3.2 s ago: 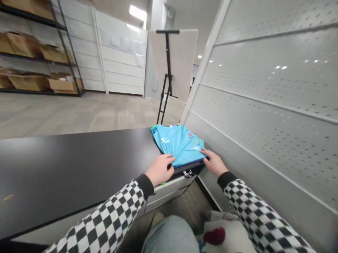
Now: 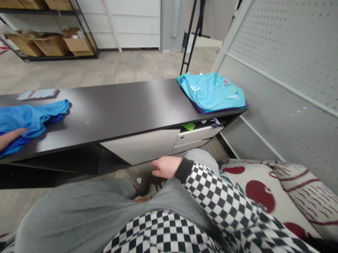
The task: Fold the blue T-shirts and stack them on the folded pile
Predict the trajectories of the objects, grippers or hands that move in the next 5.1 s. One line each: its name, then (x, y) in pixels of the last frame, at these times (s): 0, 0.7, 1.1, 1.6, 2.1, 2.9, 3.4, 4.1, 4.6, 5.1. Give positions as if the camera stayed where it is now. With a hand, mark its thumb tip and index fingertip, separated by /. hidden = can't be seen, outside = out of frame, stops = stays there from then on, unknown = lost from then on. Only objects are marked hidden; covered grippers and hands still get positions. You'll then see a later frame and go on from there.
bright blue T-shirt with white marathon print: (15, 145) (15, 145) (15, 145) outside (33, 81) (144, 111) (144, 111) (144, 111) (141, 115) (127, 112)
darker royal blue T-shirt: hidden outside (49, 111) (28, 118) (28, 118) (28, 118) outside outside stops
right hand: (153, 173)/(153, 169) (154, 170)/(154, 170) (154, 170)/(154, 170) (154, 170)/(152, 167) (155, 170)/(152, 167) (156, 169)/(155, 169) (156, 171)/(153, 168) (155, 169)/(152, 167) (145, 175)/(144, 174) (146, 191)/(144, 191)

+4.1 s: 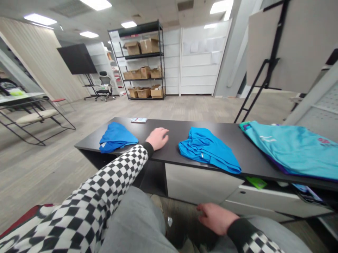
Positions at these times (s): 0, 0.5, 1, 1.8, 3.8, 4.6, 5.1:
bright blue T-shirt with white marathon print: (209, 148) (205, 152) (193, 146) (182, 177) (191, 177) (188, 182) (182, 198)
left hand: (167, 136)/(170, 132) (200, 161)/(202, 153) (189, 158)/(187, 157) (175, 163)/(184, 162) (167, 163)/(167, 161) (170, 172)/(168, 163) (189, 192)/(197, 180)
right hand: (202, 218)/(198, 212) (191, 218)/(188, 215) (188, 241)/(185, 240) (188, 182)/(191, 164) (237, 161)/(232, 162) (221, 167)/(228, 154) (209, 168)/(211, 158)

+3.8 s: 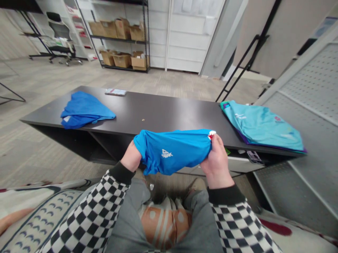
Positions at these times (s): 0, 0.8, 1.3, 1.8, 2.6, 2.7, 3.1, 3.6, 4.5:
bright blue T-shirt with white marathon print: (173, 150) (169, 154) (162, 168) (158, 166) (178, 164) (182, 166) (182, 160) (177, 152) (172, 148)
left hand: (149, 137)/(149, 136) (151, 145)/(150, 137) (170, 162)/(178, 152) (159, 148)/(159, 134) (162, 155)/(159, 156) (160, 158)/(158, 158) (156, 143)/(155, 144) (146, 134)/(145, 136) (142, 131)/(141, 125)
right hand: (216, 133)/(210, 135) (200, 139)/(209, 128) (191, 141)/(192, 132) (182, 144)/(181, 143) (204, 145)/(201, 144) (209, 142)/(206, 144) (221, 136)/(212, 143) (215, 136)/(210, 133) (210, 134)/(209, 132)

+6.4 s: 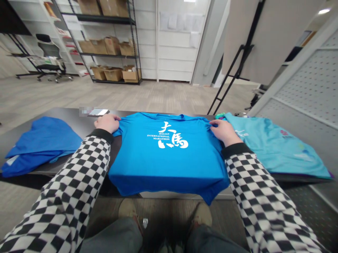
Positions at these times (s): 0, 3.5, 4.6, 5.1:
left hand: (121, 121)/(120, 120) (111, 179)/(122, 151) (104, 190)/(120, 160) (120, 166)/(123, 146)

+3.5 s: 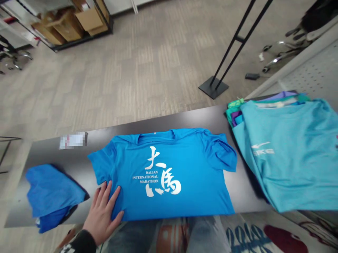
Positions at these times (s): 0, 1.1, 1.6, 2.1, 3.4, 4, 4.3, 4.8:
left hand: (121, 208)/(120, 187) (120, 213)/(121, 193) (124, 198)/(119, 178) (125, 191)/(119, 171) (125, 190)/(121, 173) (125, 193)/(122, 176) (117, 198)/(112, 181) (124, 193)/(119, 177)

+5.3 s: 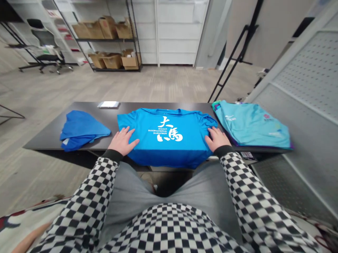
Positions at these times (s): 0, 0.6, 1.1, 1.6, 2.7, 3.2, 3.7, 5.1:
left hand: (138, 140)/(134, 130) (137, 144)/(135, 131) (137, 142)/(134, 131) (138, 143)/(135, 132) (155, 117)/(156, 116) (162, 118)/(159, 111) (157, 113)/(155, 107) (155, 136)/(156, 130)
right hand: (206, 136)/(208, 128) (208, 140)/(209, 130) (206, 139)/(208, 130) (206, 137)/(207, 130) (180, 117)/(179, 116) (174, 118)/(176, 112) (175, 108)/(176, 104) (208, 127)/(210, 126)

